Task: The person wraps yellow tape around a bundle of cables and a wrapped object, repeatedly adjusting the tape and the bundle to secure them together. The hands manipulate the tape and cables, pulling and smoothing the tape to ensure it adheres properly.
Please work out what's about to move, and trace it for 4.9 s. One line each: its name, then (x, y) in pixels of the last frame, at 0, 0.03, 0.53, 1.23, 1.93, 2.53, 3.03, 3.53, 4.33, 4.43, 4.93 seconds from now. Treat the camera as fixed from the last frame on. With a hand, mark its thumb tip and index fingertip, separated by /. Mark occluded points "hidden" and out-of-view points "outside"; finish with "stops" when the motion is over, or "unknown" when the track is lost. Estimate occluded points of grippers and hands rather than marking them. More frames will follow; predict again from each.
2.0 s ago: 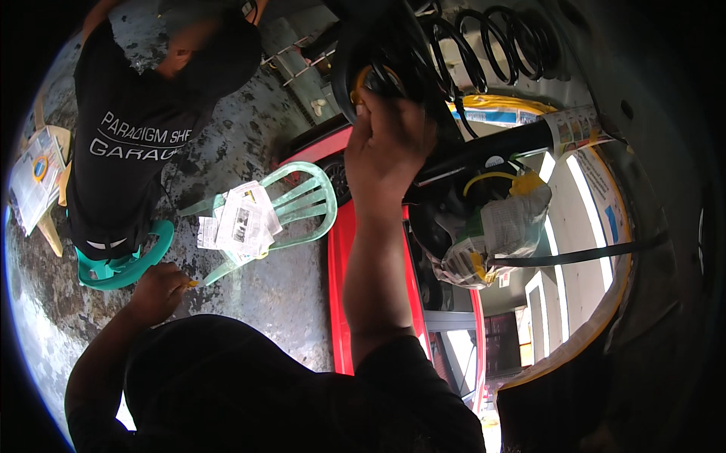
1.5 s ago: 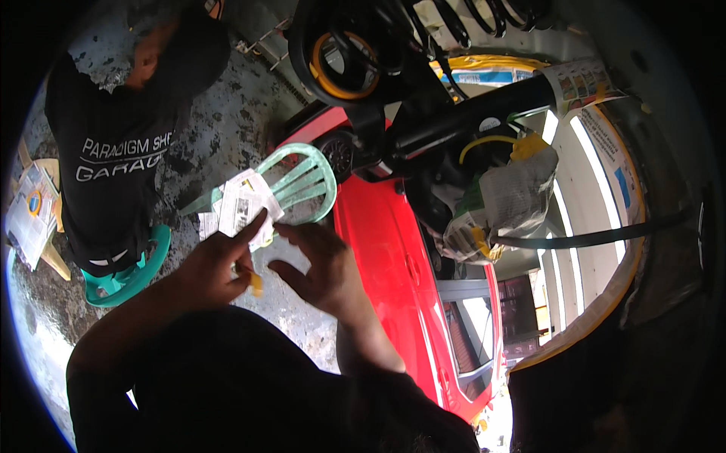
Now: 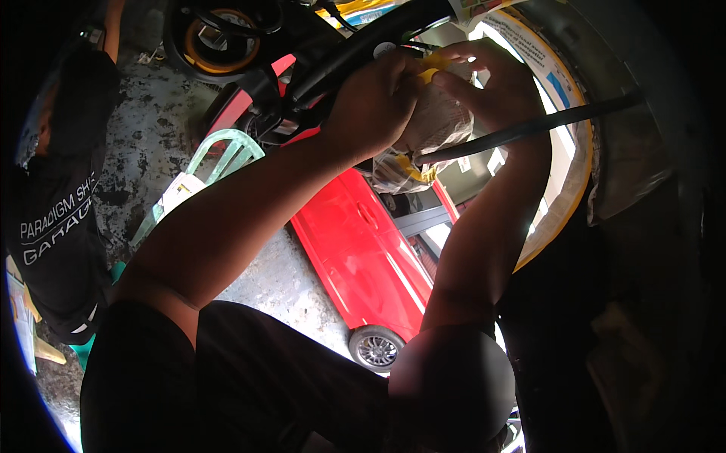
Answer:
strip of yellow masking tape: (430, 70) (431, 71) (392, 95) (370, 68) (374, 31) (381, 39) (360, 52) (354, 40) (365, 89) (377, 87) (425, 60)
left hand: (415, 80)/(414, 74) (414, 82)/(414, 75) (384, 123)/(376, 104) (350, 78)/(346, 81) (354, 17)/(342, 27) (357, 22)/(350, 47) (333, 53)/(323, 54) (320, 32)/(320, 18) (315, 90)/(329, 31) (330, 112)/(331, 54) (385, 92)/(408, 59)
right hand: (441, 78)/(449, 54) (439, 79)/(444, 55) (426, 53)/(441, 53) (436, 41)/(450, 49) (427, 40)/(446, 43) (426, 41)/(439, 38) (438, 49)/(430, 49) (427, 46)/(432, 44) (433, 49)/(430, 48) (428, 53)/(430, 49) (423, 56)/(423, 45)

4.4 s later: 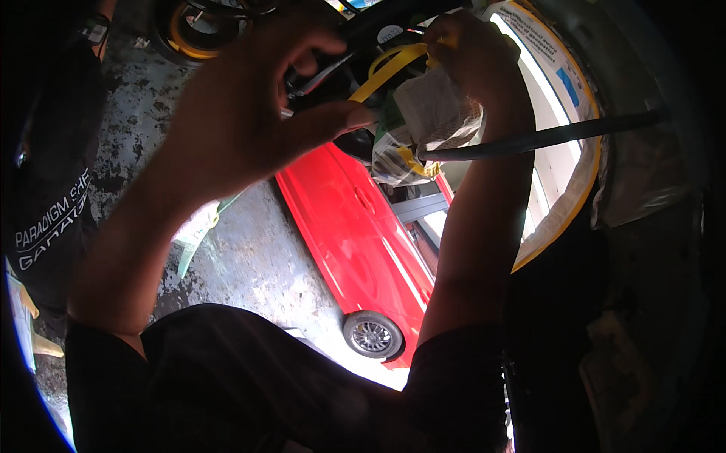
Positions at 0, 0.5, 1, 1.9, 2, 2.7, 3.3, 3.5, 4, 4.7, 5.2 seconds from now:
strip of yellow masking tape: (380, 77) (432, 51) (428, 33) (389, 54) (370, 54) (374, 67) (338, 95) (341, 97) (350, 104) (249, 211) (263, 286)
left hand: (331, 104)/(336, 42) (390, 83)/(416, 50) (390, 50)/(392, 25) (369, 90)/(390, 59) (345, 94)/(355, 65) (336, 118)/(340, 94) (422, 35)/(405, 29) (449, 15)/(449, 4) (313, 128)/(320, 95) (245, 221)/(243, 188) (242, 278)/(254, 260)
right hand: (436, 44)/(437, 40) (430, 47)/(430, 35) (431, 31)/(436, 27) (434, 39)/(439, 33) (434, 40)/(440, 32) (377, 211)/(407, 205) (247, 340)/(242, 327) (249, 337)/(244, 325) (259, 287)/(256, 274) (249, 270)/(235, 264) (247, 280)/(237, 273)

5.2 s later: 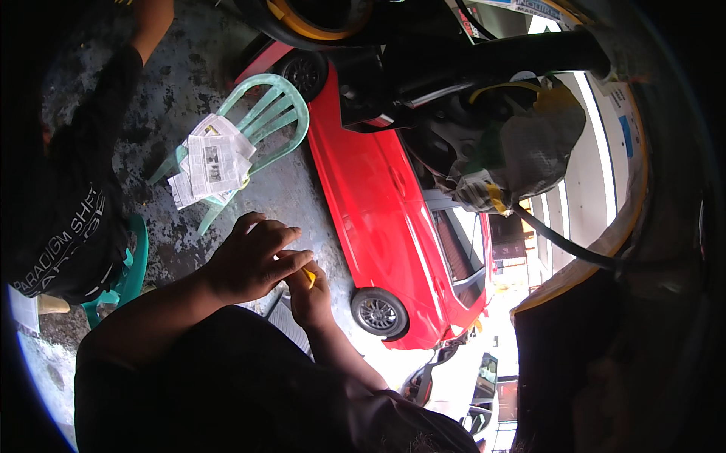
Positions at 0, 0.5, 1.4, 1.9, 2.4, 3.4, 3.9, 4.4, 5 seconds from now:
strip of yellow masking tape: (309, 275) (288, 269) (315, 267) (326, 254) (401, 235) (474, 107) (470, 97) stops
left hand: (290, 267)/(308, 252) (287, 274)/(309, 265) (288, 266)/(290, 268) (298, 246)/(296, 229) (385, 204)/(359, 187) (499, 69)/(492, 60) (491, 68)/(485, 57) (487, 68)/(484, 56) (499, 66)/(495, 56)
right hand: (290, 264)/(279, 255) (290, 272)/(293, 258) (331, 275)/(337, 269) (334, 263)/(341, 255) (377, 200)/(403, 188) (375, 129)/(454, 115) (383, 105)/(450, 99) (399, 104)/(446, 95) (392, 136)/(426, 117)

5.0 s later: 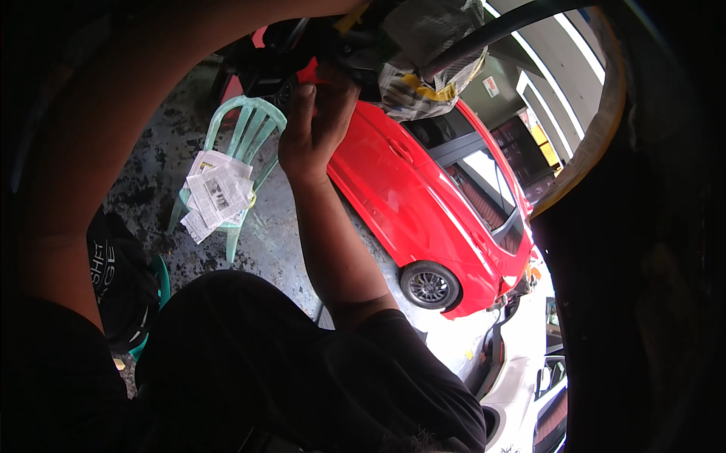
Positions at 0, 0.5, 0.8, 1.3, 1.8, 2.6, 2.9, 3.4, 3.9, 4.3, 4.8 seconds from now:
strip of yellow masking tape: (349, 20) (364, 15) (354, 13) (348, 10) (345, 7) outside outside outside stops
right hand: (301, 85)/(332, 56) (313, 54)/(360, 33) (307, 49)/(357, 30) (307, 44)/(353, 23) (300, 30)/(356, 13) (300, 29)/(350, 20) (281, 48)/(334, 34) (299, 49)/(337, 35) (299, 38)/(348, 29) (287, 39)/(341, 26) (301, 37)/(355, 27)

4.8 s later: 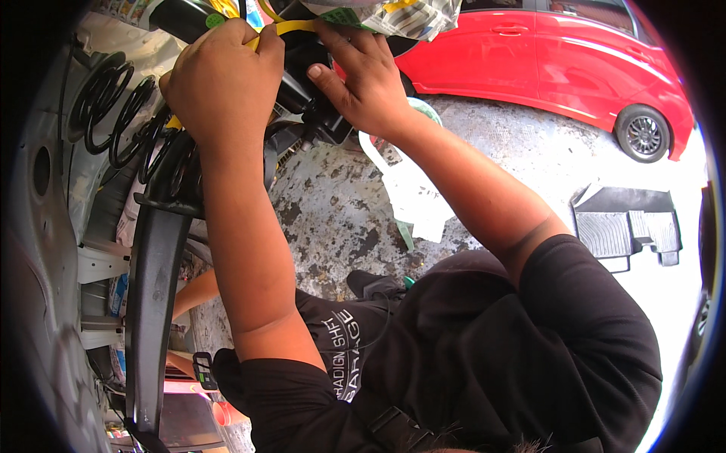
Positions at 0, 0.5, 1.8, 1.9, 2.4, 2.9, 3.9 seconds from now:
left hand: (268, 30)/(243, 43) (275, 36)/(253, 46) (256, 10)/(241, 20) (248, 16)/(235, 25) (269, 12)/(251, 21) (252, 7)/(242, 14) outside
right hand: (310, 74)/(319, 24) (299, 71)/(311, 17) (315, 59)/(319, 18) (320, 55)/(322, 33) (310, 16)/outside (309, 23)/(315, 2) (311, 19)/outside

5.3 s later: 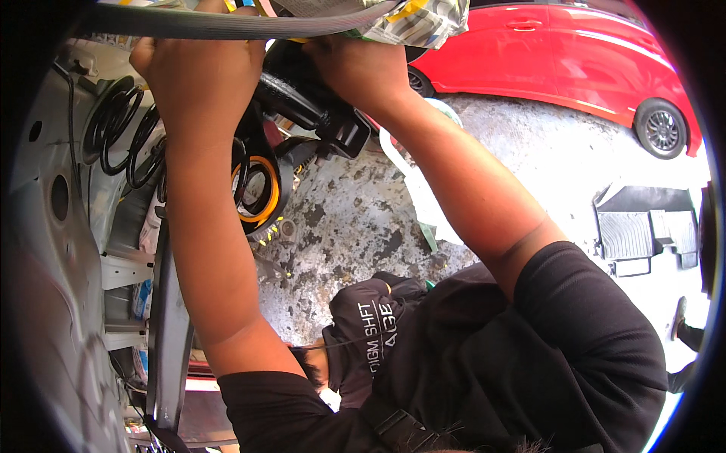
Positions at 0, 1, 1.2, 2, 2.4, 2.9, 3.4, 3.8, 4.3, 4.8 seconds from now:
strip of yellow masking tape: (276, 14) (271, 26) (267, 27) outside (295, 38) (277, 19) outside outside outside hidden
left hand: (247, 32)/(238, 27) (244, 7)/outside (234, 15)/(229, 7) outside (415, 134)/(390, 110) (375, 26)/(284, 23) outside outside outside outside
right hand: (309, 51)/(319, 38) (318, 45)/(317, 39) (320, 45)/(318, 38) (312, 50)/(311, 32) (324, 54)/(327, 35) (336, 59)/(336, 35) (348, 50)/(344, 24) (347, 58)/(342, 30) (450, 118)/(425, 94) (534, 121)/(510, 99)

